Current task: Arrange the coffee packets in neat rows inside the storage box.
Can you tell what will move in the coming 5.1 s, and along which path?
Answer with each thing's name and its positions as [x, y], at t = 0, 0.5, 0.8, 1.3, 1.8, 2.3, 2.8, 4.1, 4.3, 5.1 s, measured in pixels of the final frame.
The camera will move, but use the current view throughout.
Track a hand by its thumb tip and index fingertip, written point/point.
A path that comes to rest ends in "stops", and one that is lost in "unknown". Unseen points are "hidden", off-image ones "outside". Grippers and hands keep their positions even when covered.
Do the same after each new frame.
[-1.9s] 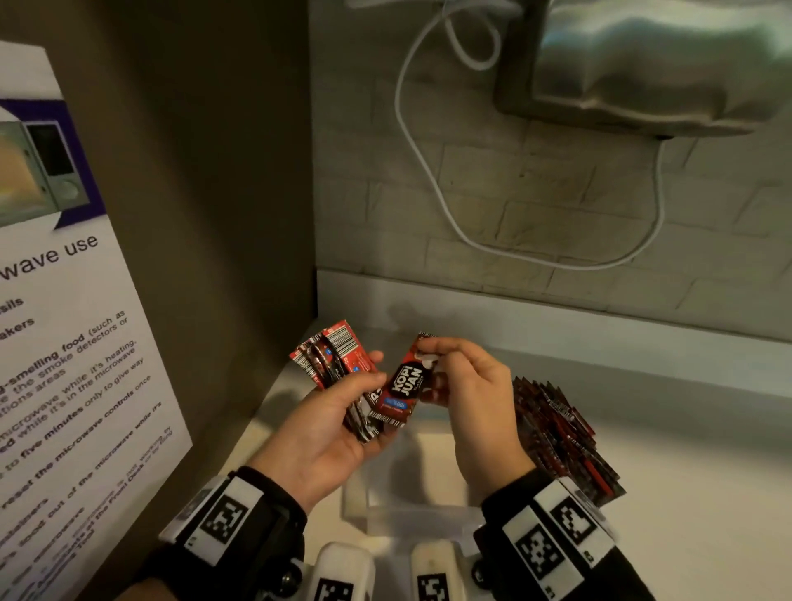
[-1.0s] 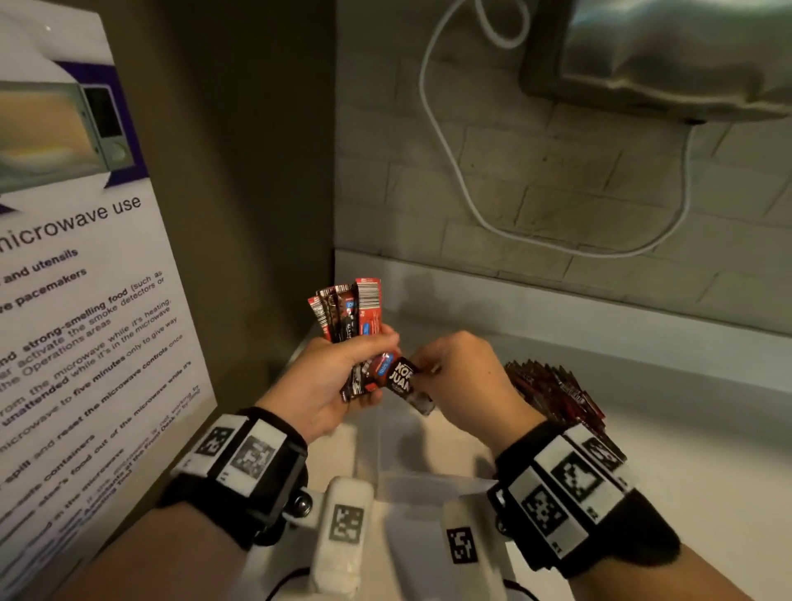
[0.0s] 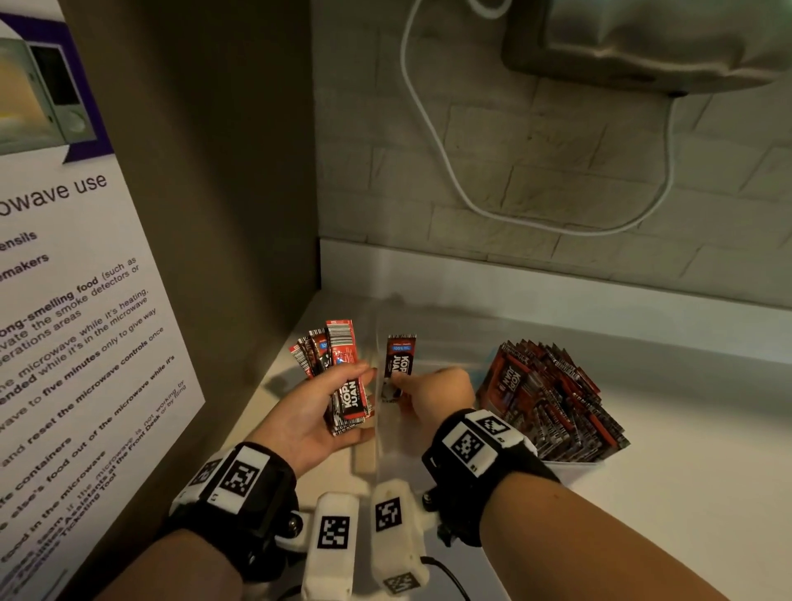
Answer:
bunch of red coffee packets: [337, 372] [332, 373] [329, 374] [330, 351] [318, 356] [319, 333] [336, 361] [344, 361] [326, 360] [324, 361]
red and black coffee packet: hidden hidden hidden [354, 356] [400, 308] [376, 344] [400, 373] [395, 368] [395, 368] [392, 359]
left hand: [372, 370]/[375, 369] [368, 369]/[368, 368] [366, 369]/[364, 367] [378, 360]/[375, 348] [352, 335]/[358, 341] [372, 335]/[366, 324] [374, 362]/[371, 348] [381, 372]/[385, 346] [366, 368]/[362, 348] [362, 349]/[362, 347]
right hand: [388, 368]/[407, 388] [384, 378]/[402, 391] [381, 379]/[400, 390] [354, 328]/[371, 336] [401, 325]/[392, 304] [386, 368]/[390, 354] [406, 389]/[409, 384] [392, 387]/[407, 388] [387, 387]/[409, 389] [427, 358]/[424, 349]

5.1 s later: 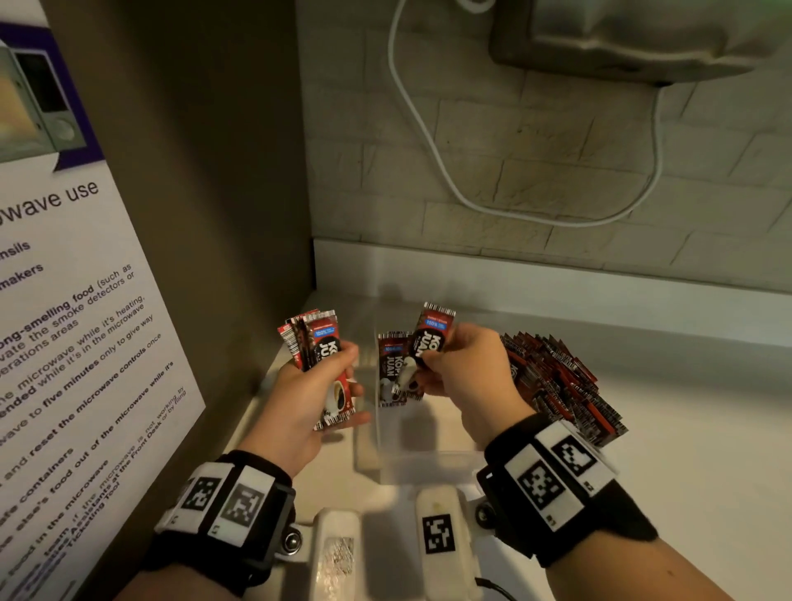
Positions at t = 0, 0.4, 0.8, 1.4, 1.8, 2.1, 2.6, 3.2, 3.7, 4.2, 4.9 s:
bunch of red coffee packets: [323, 362] [331, 369] [348, 374] [355, 368] [352, 370] [347, 370] [335, 366] [323, 362] [330, 366] [337, 376] [357, 377]
red and black coffee packet: [427, 346] [403, 382] [394, 372] [396, 369] [396, 369] [395, 370] [395, 373] [395, 373] hidden hidden hidden
red and black coffee packet: hidden hidden hidden hidden hidden hidden hidden hidden [391, 363] [398, 381] [397, 375]
left hand: [360, 348]/[360, 346] [367, 353]/[370, 356] [383, 364]/[390, 356] [390, 362]/[395, 357] [387, 363]/[392, 354] [382, 360]/[389, 351] [372, 355]/[374, 336] [363, 357]/[359, 356] [371, 367]/[366, 365] [368, 355]/[369, 346] [386, 367]/[390, 360]
right hand: [426, 355]/[423, 345] [409, 380]/[410, 374] [402, 381]/[417, 372] [390, 390]/[402, 390] [387, 390]/[402, 390] [384, 391]/[409, 389] [461, 347]/[463, 350] [396, 333]/[397, 341] [385, 352]/[390, 351] [408, 376]/[405, 374] [385, 395]/[402, 394]

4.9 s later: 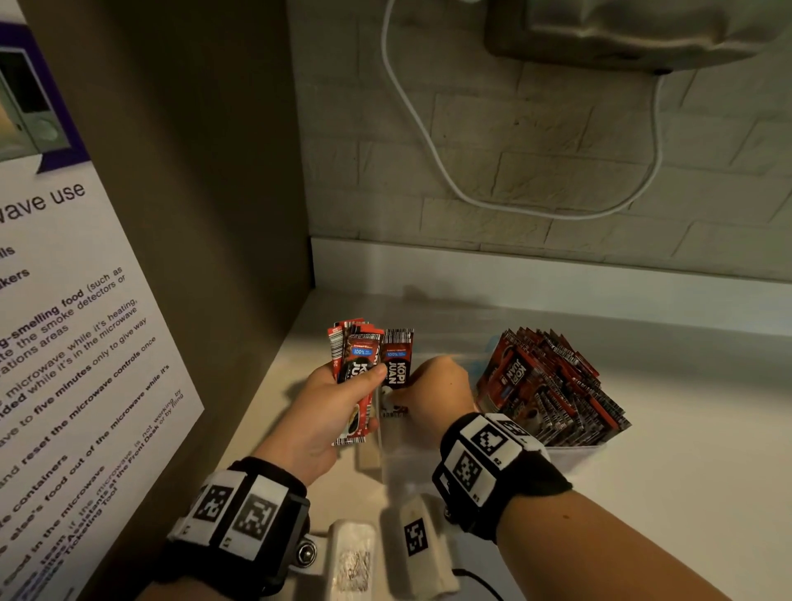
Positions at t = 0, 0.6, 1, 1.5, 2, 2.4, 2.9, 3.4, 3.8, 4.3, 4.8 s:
bunch of red coffee packets: [356, 375] [337, 368] [337, 364] [345, 368] [338, 381] [355, 386] [360, 387] [353, 385] [331, 359] [323, 359] [318, 377]
red and black coffee packet: hidden hidden hidden [392, 371] [410, 381] [399, 378] [397, 372] [397, 373] [394, 380] stops
red and black coffee packet: hidden hidden hidden hidden hidden hidden hidden hidden [364, 378] [415, 343] [437, 364]
left hand: [385, 365]/[390, 358] [371, 354]/[370, 339] [369, 364]/[373, 355] [406, 401]/[392, 365] [371, 361]/[367, 373] [388, 377]/[385, 380] [391, 376]/[390, 378] [384, 369]/[383, 377] [373, 351]/[373, 346] [381, 371]/[363, 353] [341, 345]/[353, 361]
right hand: [385, 394]/[403, 391] [391, 390]/[411, 388] [391, 346]/[396, 354] [400, 347]/[397, 363] [416, 394]/[422, 388] [398, 393]/[412, 382] [398, 383]/[400, 385] [395, 392]/[410, 397] [395, 333]/[400, 341] [409, 353]/[426, 316] [435, 379]/[428, 354]

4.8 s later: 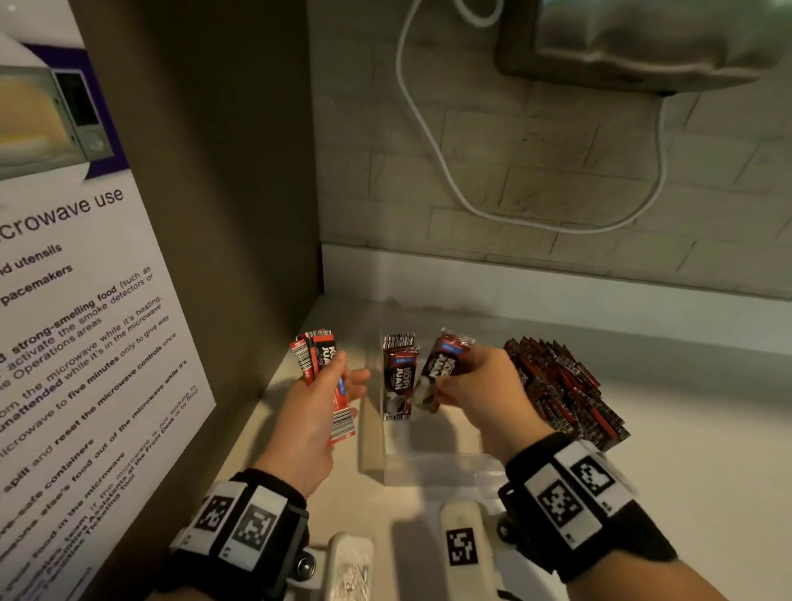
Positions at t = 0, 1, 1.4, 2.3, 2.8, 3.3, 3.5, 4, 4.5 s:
bunch of red coffee packets: [325, 378] [372, 369] [361, 370] [341, 354] [350, 357] [353, 377] [360, 380] [368, 378] [343, 369]
red and black coffee packet: [441, 369] [404, 373] [400, 377] hidden hidden hidden hidden hidden hidden
red and black coffee packet: hidden hidden hidden [383, 353] [406, 368] [405, 382] [400, 389] stops
left hand: [348, 348]/[360, 364] [394, 346]/[406, 365] [382, 346]/[392, 361] [376, 332]/[384, 339] [387, 351]/[388, 348] [381, 362]/[387, 345] [387, 369]/[397, 351] [394, 370]/[406, 363] [373, 354]/[374, 339]
right hand: [438, 384]/[432, 359] [397, 383]/[401, 385] [398, 390]/[406, 388] [375, 389]/[384, 347] [408, 386]/[410, 382] [412, 397]/[415, 392] [409, 397]/[415, 393] [394, 396]/[401, 397] [396, 401]/[409, 397]

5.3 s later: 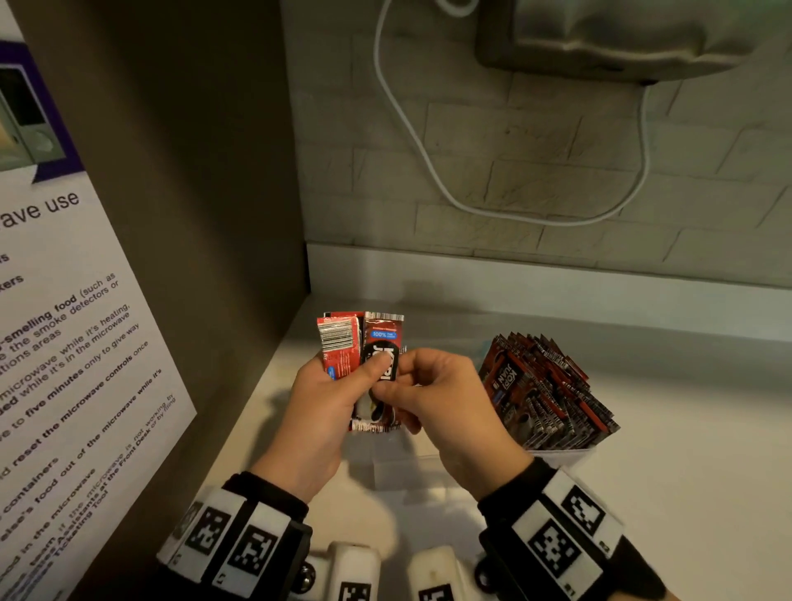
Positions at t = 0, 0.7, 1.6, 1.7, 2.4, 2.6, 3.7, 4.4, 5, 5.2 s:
bunch of red coffee packets: [342, 353] [333, 379] [360, 378] [352, 376] [333, 360] [339, 360] hidden hidden hidden hidden
red and black coffee packet: [379, 371] [393, 404] [390, 393] [388, 393] [385, 405] hidden hidden hidden hidden hidden
red and black coffee packet: hidden hidden hidden hidden [344, 361] [358, 359] [407, 395] [390, 391] stops
red and black coffee packet: hidden hidden hidden hidden hidden hidden [329, 391] [363, 393] [334, 389] [303, 374]
left hand: [387, 352]/[387, 338] [353, 351]/[365, 349] [378, 352]/[397, 354] [372, 349]/[389, 352] [354, 333]/[373, 328] [370, 339]/[377, 332] [345, 349]/[359, 349] [378, 358]/[401, 368] [351, 355]/[369, 362] [318, 336]/[339, 334]
right hand: [375, 388]/[382, 385] [393, 410]/[401, 403] [383, 400]/[388, 397] [382, 405]/[387, 396] [372, 371]/[376, 353] [355, 383]/[364, 362] [415, 400]/[422, 395] [382, 401]/[384, 395] [379, 414]/[402, 397] [380, 401]/[414, 372]

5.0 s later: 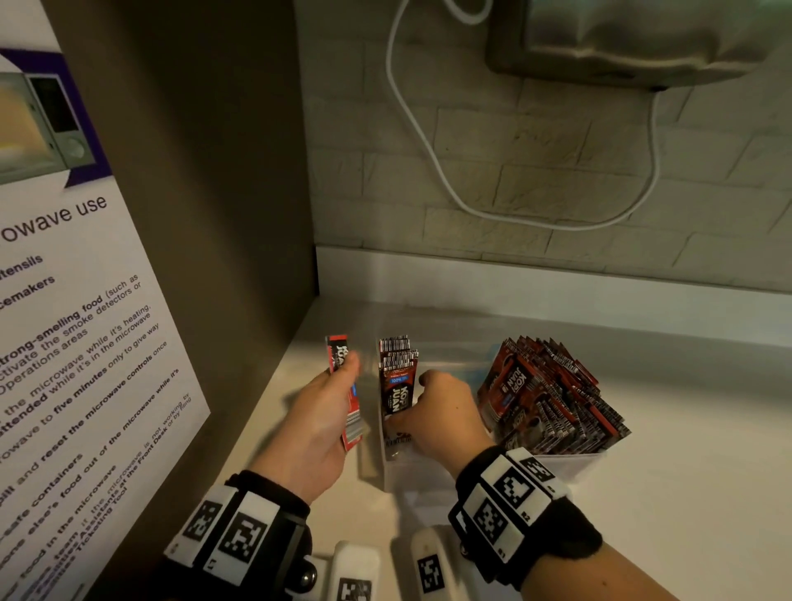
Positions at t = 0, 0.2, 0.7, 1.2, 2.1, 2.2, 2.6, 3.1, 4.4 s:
red and black coffee packet: [397, 399] [397, 398] [396, 416] hidden hidden hidden hidden hidden hidden
red and black coffee packet: [345, 390] [315, 375] [396, 361] [405, 401] [396, 403] stops
left hand: [362, 357]/[380, 364] [330, 338]/[350, 336] [394, 370]/[396, 344] [401, 400]/[383, 356] [391, 409]/[374, 348] [390, 411]/[376, 350] [395, 413]/[379, 352] [534, 418]/[486, 321] [518, 402]/[510, 375]
right hand: [388, 416]/[411, 399] [390, 403]/[423, 375] [396, 384]/[399, 375] [406, 412]/[415, 401] [391, 416]/[393, 400] [391, 417]/[394, 401] [388, 425]/[406, 401] [533, 322]/[542, 293] [521, 427]/[522, 334]

